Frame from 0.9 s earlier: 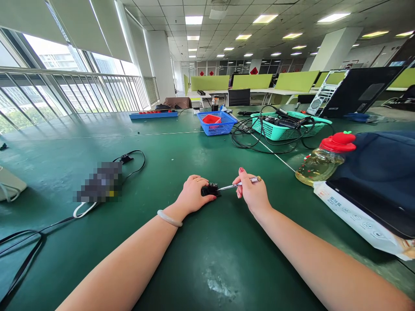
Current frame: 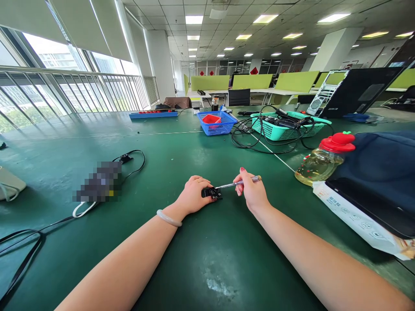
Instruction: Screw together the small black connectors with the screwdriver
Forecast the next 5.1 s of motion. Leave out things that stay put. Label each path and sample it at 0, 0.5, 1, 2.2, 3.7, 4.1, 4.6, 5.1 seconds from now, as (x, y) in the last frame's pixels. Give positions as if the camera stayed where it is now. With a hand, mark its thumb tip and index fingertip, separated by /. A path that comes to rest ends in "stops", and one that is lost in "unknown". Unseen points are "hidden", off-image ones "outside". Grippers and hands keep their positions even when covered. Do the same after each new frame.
small screwdriver with clear handle: (239, 183) (236, 184) (240, 186) (226, 189) (223, 188) (229, 182) (247, 176) (244, 184)
small black connector insert: (217, 196) (217, 196) (226, 203) stops
left hand: (216, 199)/(214, 189) (213, 196)/(214, 188) (210, 195)/(211, 184) (208, 191)/(205, 183) (214, 194)/(212, 182) (212, 193)/(212, 184) (202, 180)/(204, 172) (216, 191)/(216, 180)
right hand: (239, 166)/(236, 183) (237, 167)/(234, 184) (238, 171)/(236, 190) (219, 192)/(220, 193) (219, 190)/(217, 180) (227, 181)/(225, 176) (251, 168)/(250, 167) (243, 169)/(242, 171)

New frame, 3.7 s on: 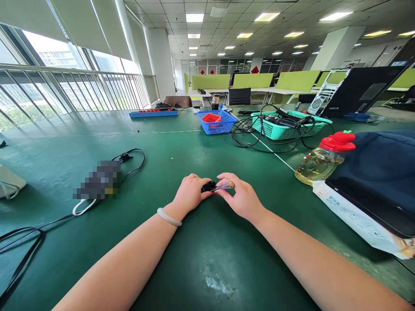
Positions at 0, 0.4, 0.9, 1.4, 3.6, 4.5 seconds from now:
small screwdriver with clear handle: (222, 187) (229, 181) (247, 175) (244, 183) (240, 185) (239, 185)
black connector housing: (208, 187) (209, 187) (210, 185) (210, 187) (71, 236) (71, 236)
left hand: (214, 193)/(212, 182) (212, 192)/(212, 183) (201, 179)/(204, 171) (215, 190)/(216, 179) (63, 233)/(67, 230) (56, 239)/(63, 228)
right hand: (218, 189)/(216, 179) (227, 180)/(224, 175) (251, 166)/(249, 166) (243, 168)/(241, 170) (239, 171)/(238, 171) (238, 171)/(238, 171)

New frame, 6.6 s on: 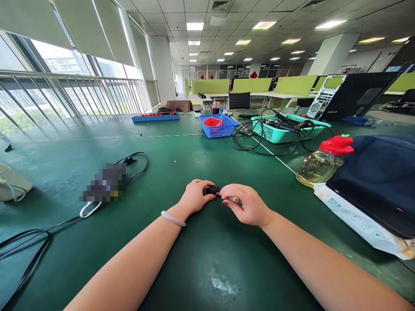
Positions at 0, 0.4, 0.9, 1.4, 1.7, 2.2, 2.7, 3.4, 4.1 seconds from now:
small screwdriver with clear handle: (230, 200) (223, 210) (234, 188) (232, 198) (236, 187) (238, 185) (224, 207) (237, 185) (237, 179)
right hand: (225, 200)/(224, 202) (222, 213)/(219, 217) (234, 187)/(232, 189) (227, 199)/(225, 201) (236, 184)/(235, 187) (241, 180)/(238, 184) (224, 211)/(221, 216) (238, 180)/(236, 183) (240, 169)/(241, 173)

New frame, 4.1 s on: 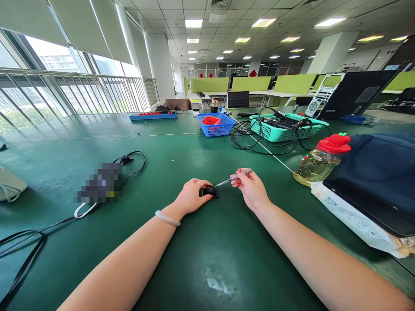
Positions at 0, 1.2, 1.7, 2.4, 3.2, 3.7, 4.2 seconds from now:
small screwdriver with clear handle: (233, 178) (233, 186) (227, 186) (231, 179) (230, 181) (238, 174) (238, 174)
left hand: (210, 195)/(212, 187) (209, 195)/(215, 186) (211, 196)/(214, 185) (211, 196)/(214, 185) (210, 196)/(214, 185) (201, 183)/(208, 171) (210, 188)/(211, 181)
right hand: (236, 168)/(237, 172) (235, 170)/(238, 175) (222, 186)/(223, 188) (230, 172)/(232, 175) (230, 180)/(228, 182) (243, 169)/(241, 169) (246, 167)/(245, 166)

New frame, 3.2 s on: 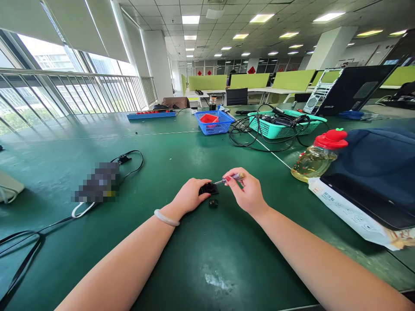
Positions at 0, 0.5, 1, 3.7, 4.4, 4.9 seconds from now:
small screwdriver with clear handle: (228, 179) (235, 171) (235, 171) (231, 180) stops
black connector housing: (207, 188) (208, 186) (206, 186) (68, 233) stops
small black connector insert: (213, 204) (213, 204) (213, 204) hidden hidden (69, 248)
left hand: (209, 194)/(212, 183) (199, 182)/(206, 170) (208, 186)/(209, 180) unknown
right hand: (228, 177)/(226, 179) (240, 166)/(238, 167) (243, 164)/(242, 164) (235, 169)/(235, 169) (233, 170)/(232, 170) (233, 170)/(232, 171)

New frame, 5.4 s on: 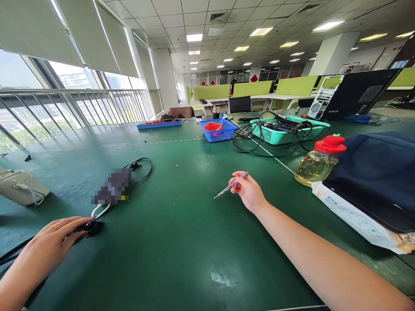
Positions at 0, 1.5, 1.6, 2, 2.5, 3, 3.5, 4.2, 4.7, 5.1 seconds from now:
small screwdriver with clear handle: (231, 186) (230, 187) (230, 187) (230, 187) (230, 187) (241, 178) (227, 198) (223, 206) (229, 201) (233, 189)
black connector housing: (93, 228) (94, 233) (94, 232) (94, 229) (104, 226) (217, 195) (215, 194) stops
right hand: (235, 175)/(235, 176) (233, 177)/(232, 177) (233, 177)/(232, 177) (233, 176)/(233, 177) (234, 176)/(232, 177) (242, 170)/(244, 174) (221, 198)/(221, 200) (216, 206)/(218, 209) (219, 200)/(222, 205) (228, 181)/(230, 191)

